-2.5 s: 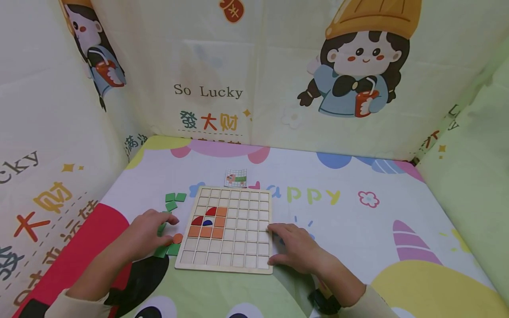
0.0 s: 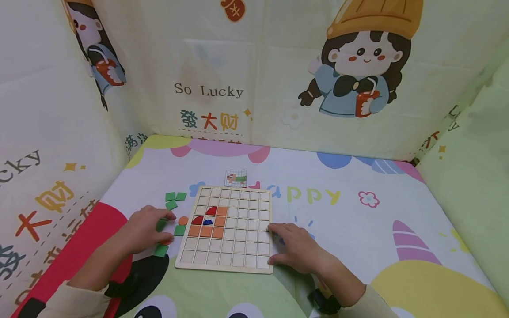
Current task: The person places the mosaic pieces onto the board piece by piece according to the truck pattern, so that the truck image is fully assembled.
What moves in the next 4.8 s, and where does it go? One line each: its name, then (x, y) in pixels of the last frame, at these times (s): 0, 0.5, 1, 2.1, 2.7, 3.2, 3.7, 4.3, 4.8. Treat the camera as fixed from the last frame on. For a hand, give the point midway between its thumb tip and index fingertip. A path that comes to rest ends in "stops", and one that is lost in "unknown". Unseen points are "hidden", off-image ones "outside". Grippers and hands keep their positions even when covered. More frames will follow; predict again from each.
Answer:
green square tile: (180, 231) (180, 231) (180, 231) (180, 231) (180, 228) (181, 226) (182, 226) (182, 223) (196, 222)
green square tile: (161, 251) (163, 249) (164, 247) (169, 233) stops
orange round piece: (167, 241) (167, 241) (167, 238) (169, 225) stops
left hand: (171, 235) (164, 244) (164, 244) (169, 235) (175, 235) (176, 233) (176, 233) (177, 230) (192, 227)

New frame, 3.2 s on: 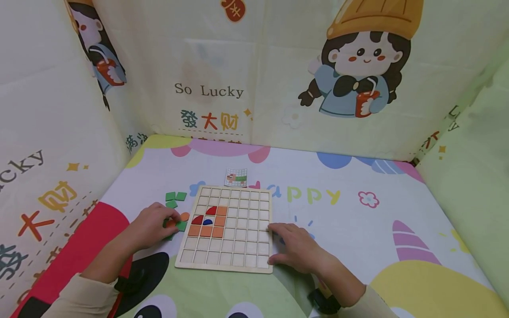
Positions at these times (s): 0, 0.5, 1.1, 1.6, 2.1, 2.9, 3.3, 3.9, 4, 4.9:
green square tile: (181, 226) (182, 225) (182, 223) (196, 222) (213, 224) (228, 231) stops
left hand: (176, 233) (177, 232) (177, 230) (192, 227) (211, 229) (226, 235) (227, 236) (228, 237) (228, 237) (203, 226)

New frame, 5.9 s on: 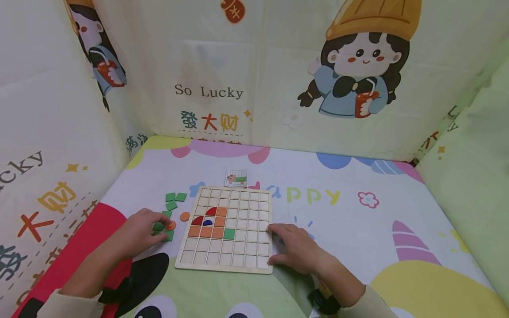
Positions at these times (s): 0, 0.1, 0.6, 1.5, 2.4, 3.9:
green square tile: (169, 235) (169, 235) (168, 235) (171, 233) (198, 222) (239, 237)
left hand: (166, 237) (165, 239) (163, 242) (167, 240) (196, 228) (238, 241)

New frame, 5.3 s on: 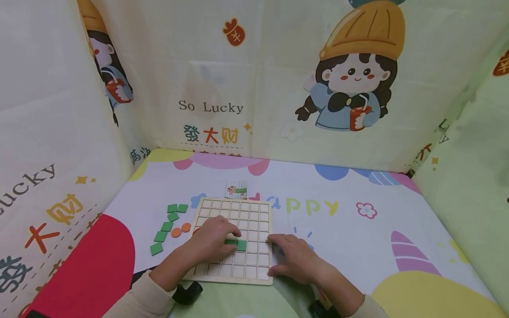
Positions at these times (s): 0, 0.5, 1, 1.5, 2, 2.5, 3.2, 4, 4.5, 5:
green square tile: (157, 248) (157, 248) (157, 248) (157, 248) (157, 249) (157, 249) (157, 249) (182, 242) (205, 241) (222, 241)
left hand: (238, 246) (212, 242) (183, 248) (162, 252) (155, 255) (154, 254) (153, 255) (178, 251) (202, 247) (220, 246)

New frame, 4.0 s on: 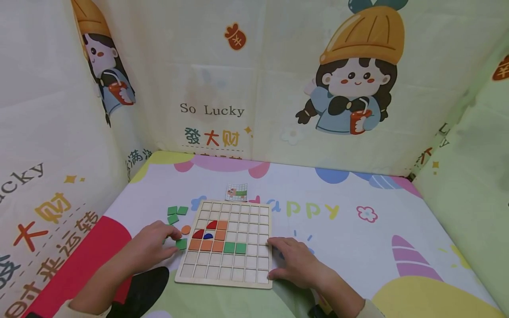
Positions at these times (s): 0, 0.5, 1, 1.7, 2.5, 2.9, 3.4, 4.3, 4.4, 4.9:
green square tile: (181, 244) (205, 243) (222, 243) (242, 244) (252, 249) stops
left hand: (177, 253) (201, 249) (219, 248) (241, 248) (251, 252) (252, 251) (251, 251) (204, 233) (199, 232) (179, 236)

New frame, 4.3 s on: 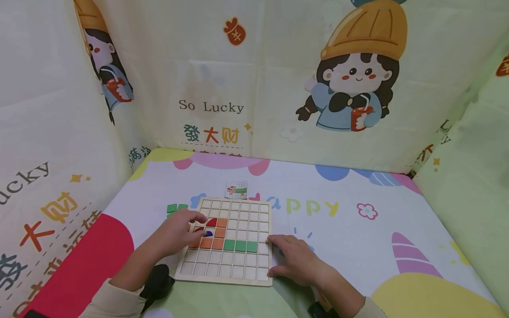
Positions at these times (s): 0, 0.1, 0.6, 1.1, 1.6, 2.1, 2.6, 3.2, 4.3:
green square tile: (160, 236) (160, 236) (160, 236) (160, 236) (160, 236) (160, 235) (160, 237) (162, 239) (230, 237)
left hand: (204, 231) (200, 231) (180, 235) (159, 239) (154, 239) (155, 239) (155, 242) (157, 245) (226, 240)

